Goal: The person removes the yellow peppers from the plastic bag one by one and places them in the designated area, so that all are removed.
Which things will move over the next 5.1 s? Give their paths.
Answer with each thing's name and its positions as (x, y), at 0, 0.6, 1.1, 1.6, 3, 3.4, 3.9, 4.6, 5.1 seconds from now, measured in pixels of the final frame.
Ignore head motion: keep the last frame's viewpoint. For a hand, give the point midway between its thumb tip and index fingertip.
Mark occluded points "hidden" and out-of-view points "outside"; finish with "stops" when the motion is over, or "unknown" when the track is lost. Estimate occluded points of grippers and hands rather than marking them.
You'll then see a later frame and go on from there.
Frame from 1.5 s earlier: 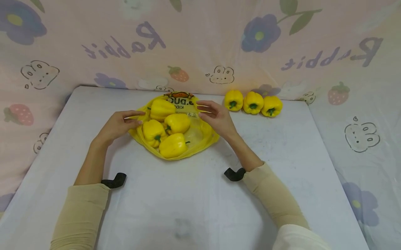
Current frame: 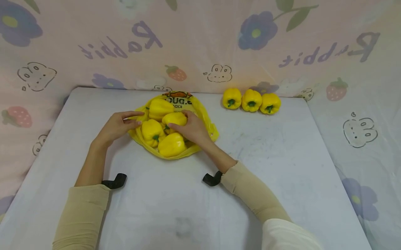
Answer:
yellow bell pepper: (175, 122) (178, 118) (189, 113) (203, 111) (230, 118) stops
right hand: (177, 117) (179, 113) (190, 109) (205, 108) (233, 114) (234, 114) (238, 113) (218, 118) (195, 129)

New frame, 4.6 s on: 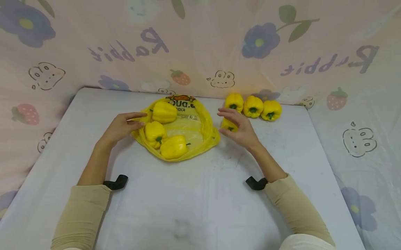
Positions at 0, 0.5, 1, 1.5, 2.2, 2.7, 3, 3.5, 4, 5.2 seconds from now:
yellow bell pepper: (174, 148) (174, 148) (174, 148) (174, 150) (175, 147) (191, 133) (202, 127) (221, 120) (238, 115) (256, 120)
right hand: (220, 122) (198, 132) (181, 144) (177, 148) (178, 145) (194, 132) (207, 125) (226, 119) (243, 115) (261, 117)

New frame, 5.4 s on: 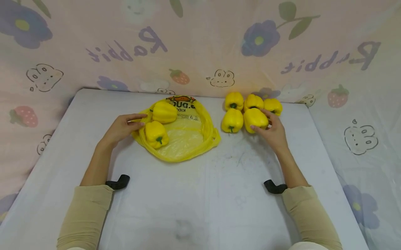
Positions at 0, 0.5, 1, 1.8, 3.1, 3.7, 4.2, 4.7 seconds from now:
right hand: (259, 118) (256, 119) (257, 117) (246, 108) (193, 114) (171, 124) (158, 128) (152, 129)

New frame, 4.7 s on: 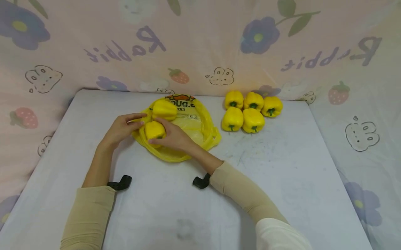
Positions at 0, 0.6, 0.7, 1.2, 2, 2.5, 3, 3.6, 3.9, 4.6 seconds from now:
yellow bell pepper: (155, 132) (156, 131) (157, 130) (166, 128) (190, 123) (211, 118) (226, 114) (247, 111) (260, 109) (275, 110)
right hand: (152, 129) (152, 129) (153, 128) (162, 127) (186, 122) (208, 116) (225, 112) (247, 109) (261, 107) (276, 107)

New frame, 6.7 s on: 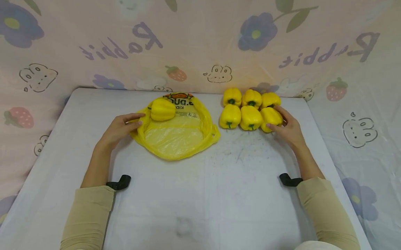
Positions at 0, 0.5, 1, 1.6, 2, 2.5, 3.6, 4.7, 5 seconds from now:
right hand: (274, 114) (272, 105) (258, 100) (234, 102) (218, 101) (195, 104) (169, 107) (159, 104) (160, 104)

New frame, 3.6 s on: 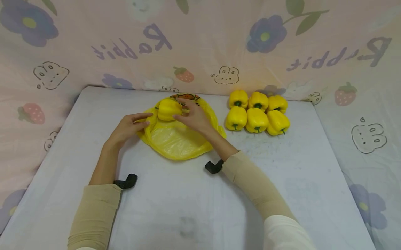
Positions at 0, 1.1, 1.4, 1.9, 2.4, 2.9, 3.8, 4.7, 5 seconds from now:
yellow bell pepper: (169, 110) (166, 110) (166, 110) (167, 110) (172, 108) (186, 110) (202, 117) (225, 127) (232, 136)
right hand: (176, 107) (167, 104) (167, 104) (168, 104) (171, 106) (184, 108) (203, 114) (229, 127) (236, 133)

